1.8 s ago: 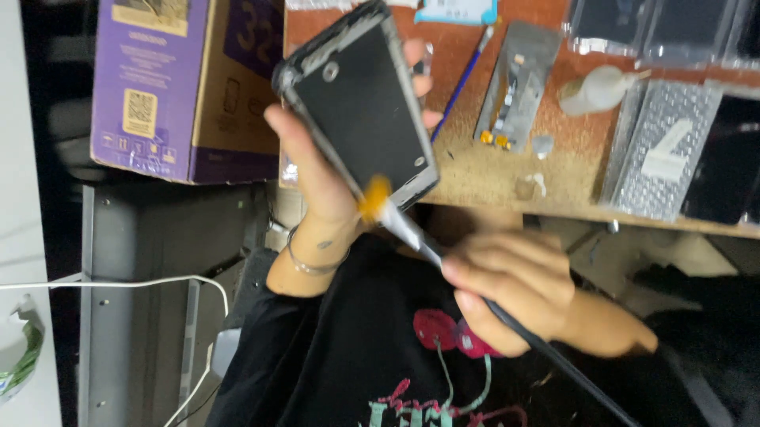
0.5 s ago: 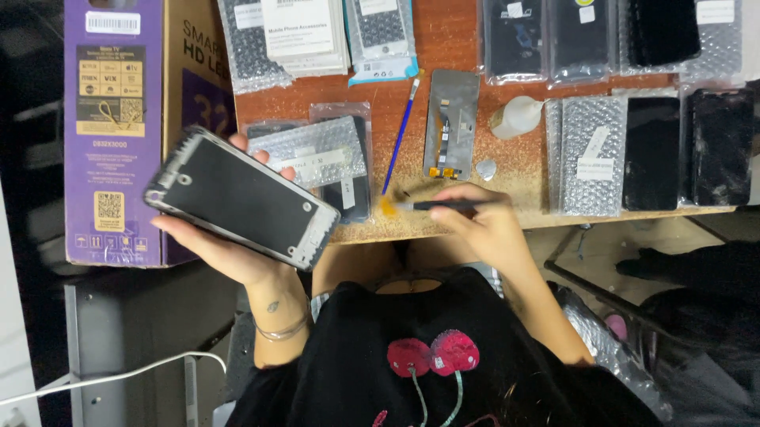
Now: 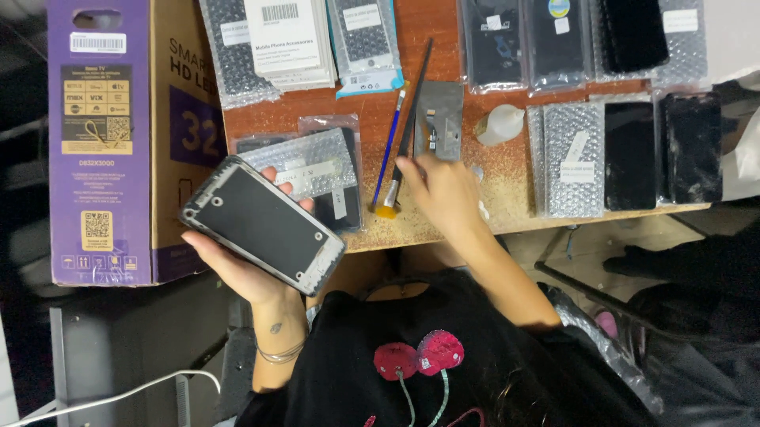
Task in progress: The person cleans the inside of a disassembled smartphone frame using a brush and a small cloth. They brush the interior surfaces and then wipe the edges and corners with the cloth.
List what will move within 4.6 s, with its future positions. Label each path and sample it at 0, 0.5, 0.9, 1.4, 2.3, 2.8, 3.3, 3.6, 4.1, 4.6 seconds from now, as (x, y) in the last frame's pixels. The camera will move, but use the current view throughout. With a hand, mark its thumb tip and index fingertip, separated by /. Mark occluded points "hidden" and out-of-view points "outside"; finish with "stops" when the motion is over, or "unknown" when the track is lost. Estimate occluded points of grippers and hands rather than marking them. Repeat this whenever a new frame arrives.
disassembled smartphone frame: (262, 224) (255, 248) (323, 230) (399, 255) (382, 234) (371, 226) (383, 245) (379, 253) (363, 264) (358, 262)
black-handled brush with yellow bristles: (408, 128) (392, 126) stops
small silver metal pry pick: (477, 172) (477, 172) hidden hidden hidden hidden (456, 235) (463, 244) (441, 233) (438, 230)
left hand: (188, 240)/(244, 172) (179, 258)/(233, 194) (234, 204)/(334, 168) (319, 202)/(438, 185) (310, 201)/(427, 177) (296, 189)/(403, 159) (304, 214)/(420, 184) (298, 225)/(418, 194) (278, 253)/(409, 208) (276, 254)/(405, 205)
right hand: (400, 166)/(425, 190) (462, 219)/(461, 228) (466, 187)/(481, 174) (481, 190)/(496, 186) (490, 312)/(488, 305) (496, 271)/(495, 260) (461, 247)/(478, 221) (468, 249)/(484, 227) (452, 244)/(456, 218) (449, 241)/(456, 216)

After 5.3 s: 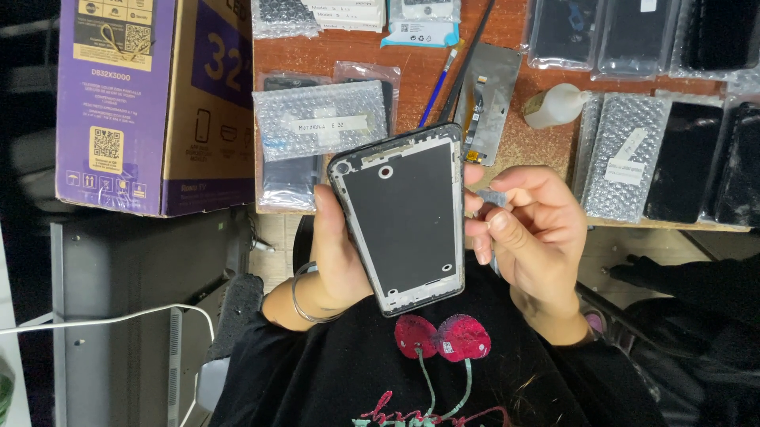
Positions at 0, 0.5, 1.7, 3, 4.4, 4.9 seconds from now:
disassembled smartphone frame: (403, 219) (402, 217) (431, 248) (440, 251) (444, 240) (443, 241)
small silver metal pry pick: (493, 200) (488, 207) (494, 223) (476, 219) (424, 231) (433, 226)
left hand: (319, 188)/(460, 164) (318, 178)/(456, 160) (360, 253)/(447, 189) (378, 263)/(460, 198) (386, 225)/(459, 212) (391, 234)/(470, 207)
right hand: (497, 217)/(498, 190) (491, 222)/(492, 195) (497, 233)/(533, 210) (484, 218)/(514, 206) (442, 234)/(448, 218) (444, 235)/(472, 211)

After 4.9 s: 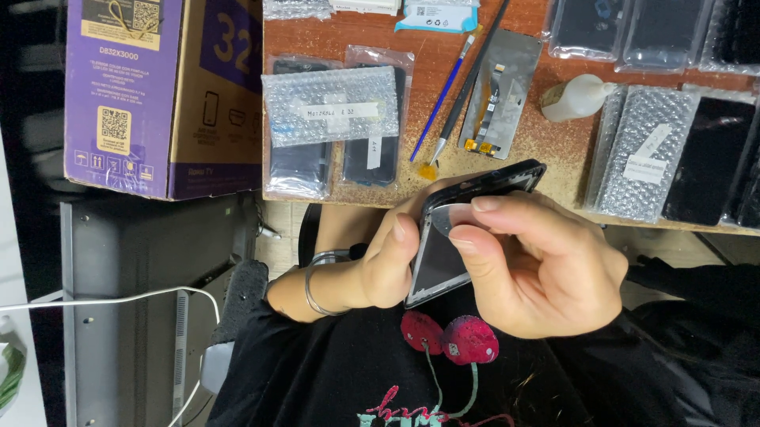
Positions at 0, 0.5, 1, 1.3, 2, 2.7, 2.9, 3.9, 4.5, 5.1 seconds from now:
disassembled smartphone frame: (457, 235) (457, 233) (457, 236) (458, 238) (459, 241) (464, 253) (464, 255) (452, 250) (419, 233) (429, 235)
small silver metal pry pick: (448, 218) (444, 218) (434, 223) (433, 224) (436, 225) (494, 232) (476, 232) (458, 229) (599, 222) (521, 218)
left hand: (404, 226)/(487, 199) (408, 231)/(482, 191) (406, 235)/(475, 209) (407, 229)/(480, 198) (410, 234)/(479, 210) (405, 244)/(501, 223) (410, 252)/(490, 223) (402, 248)/(480, 214) (325, 228)/(480, 183) (350, 270)/(487, 192)
right hand: (459, 228)/(491, 204) (455, 226)/(476, 201) (455, 231)/(460, 215) (452, 227)/(459, 213) (456, 224)/(462, 218) (504, 240)/(542, 219) (488, 235)/(519, 219) (472, 224)/(498, 215) (605, 213)/(644, 223) (528, 219)/(568, 212)

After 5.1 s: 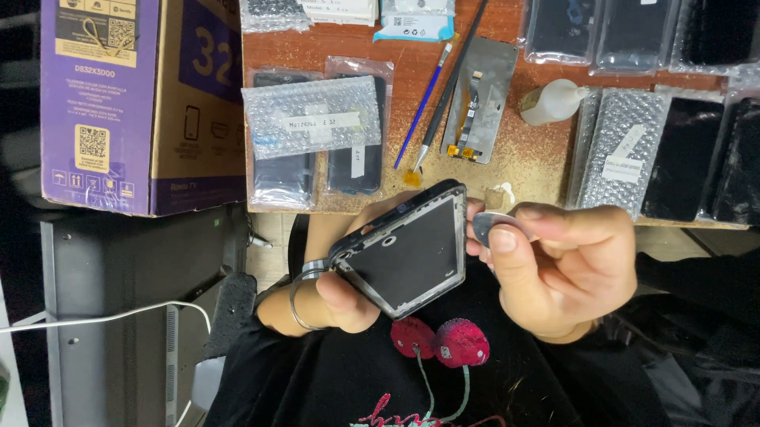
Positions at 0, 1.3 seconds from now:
disassembled smartphone frame: (404, 250) (393, 229)
small silver metal pry pick: (496, 228) (457, 211)
left hand: (324, 289)/(461, 204) (342, 282)/(444, 182)
right hand: (503, 229)/(541, 221) (471, 221)/(491, 208)

